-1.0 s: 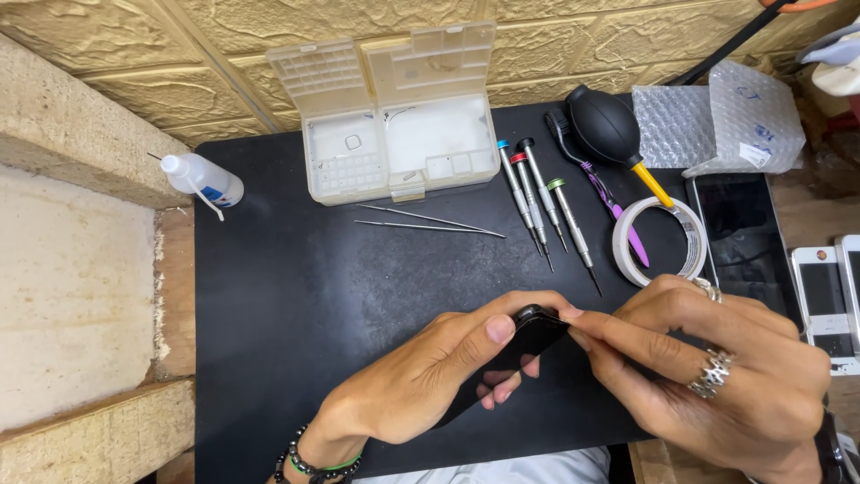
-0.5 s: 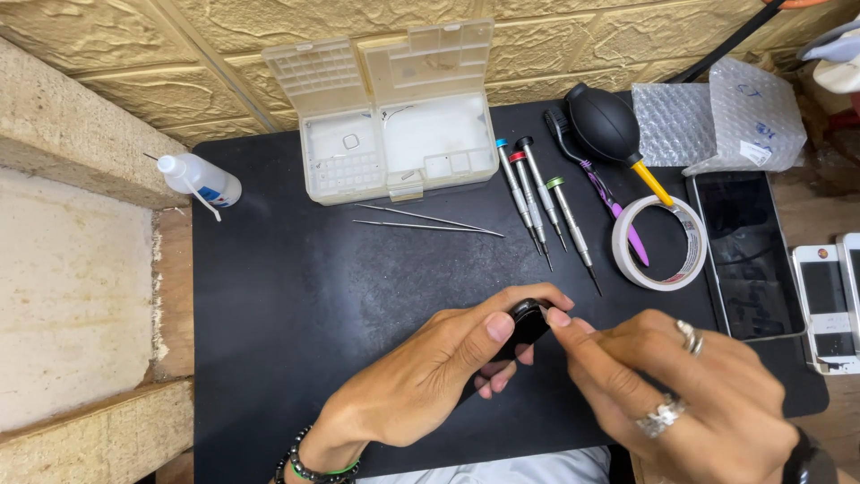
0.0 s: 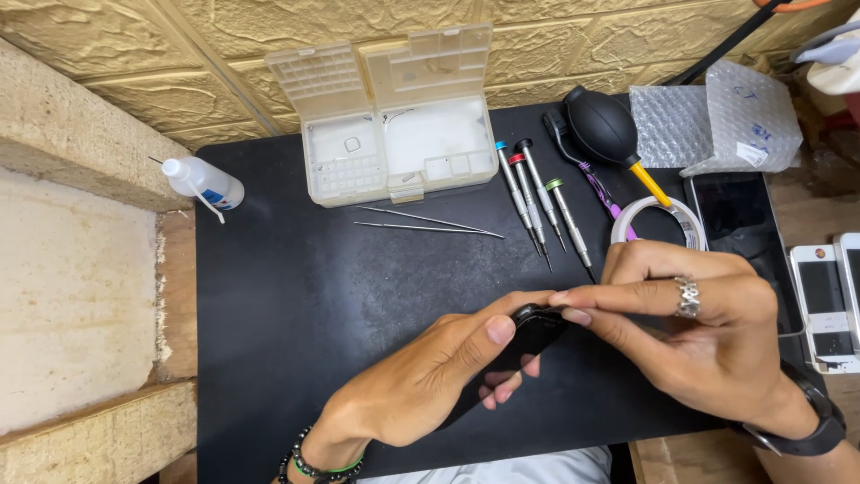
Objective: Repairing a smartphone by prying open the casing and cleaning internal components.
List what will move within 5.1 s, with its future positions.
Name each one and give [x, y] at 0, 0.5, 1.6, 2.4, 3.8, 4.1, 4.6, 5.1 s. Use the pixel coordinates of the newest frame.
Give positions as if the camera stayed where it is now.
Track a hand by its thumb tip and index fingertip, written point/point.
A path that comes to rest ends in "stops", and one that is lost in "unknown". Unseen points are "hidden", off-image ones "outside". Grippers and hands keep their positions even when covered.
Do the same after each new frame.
black smartphone with cracked screen: [486, 370] [490, 367] [524, 333] [495, 369] [487, 382] [485, 377] [483, 381] [477, 373]
thin flat metal pry tool: [560, 309] hidden hidden [559, 316] [554, 314] [556, 308] [553, 311] [569, 292]
left hand: [506, 319]/[574, 299] [504, 313]/[571, 301] [515, 326]/[565, 310] [513, 318]/[577, 308] [513, 320]/[582, 346] [508, 309]/[541, 398] [513, 310]/[545, 400] [508, 309]/[568, 323]
right hand: [574, 311]/[561, 292] [556, 307]/[571, 303] [577, 327]/[557, 312] [569, 319]/[568, 306] [559, 318]/[546, 303] [564, 322]/[553, 295] [566, 308]/[543, 296] [583, 293]/[561, 281]

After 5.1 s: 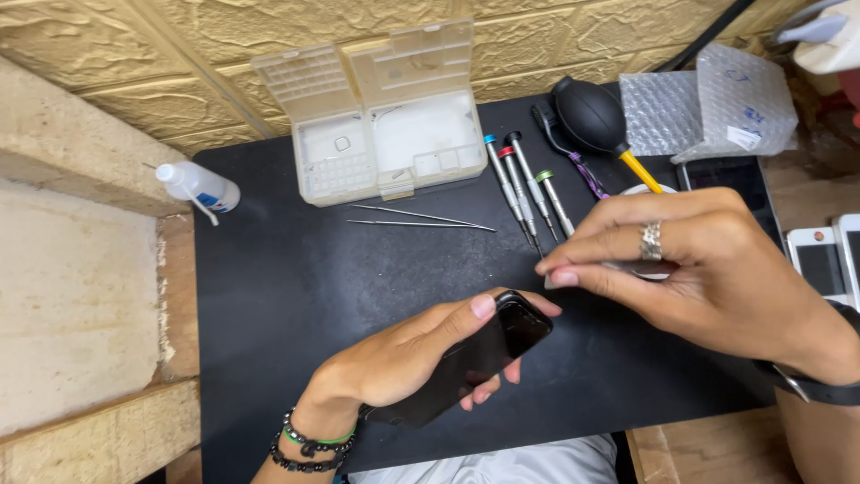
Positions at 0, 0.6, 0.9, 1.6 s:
black smartphone with cracked screen: [464, 363] [504, 276] [487, 281] [491, 289]
thin flat metal pry tool: [550, 280] [705, 156] [606, 188] [558, 220]
left hand: [490, 298]/[555, 312] [479, 189]/[571, 172] [452, 211]/[543, 197] [453, 236]/[553, 215]
right hand: [562, 280]/[542, 269] [676, 142]/[668, 140] [601, 188]/[591, 179] [592, 206]/[578, 221]

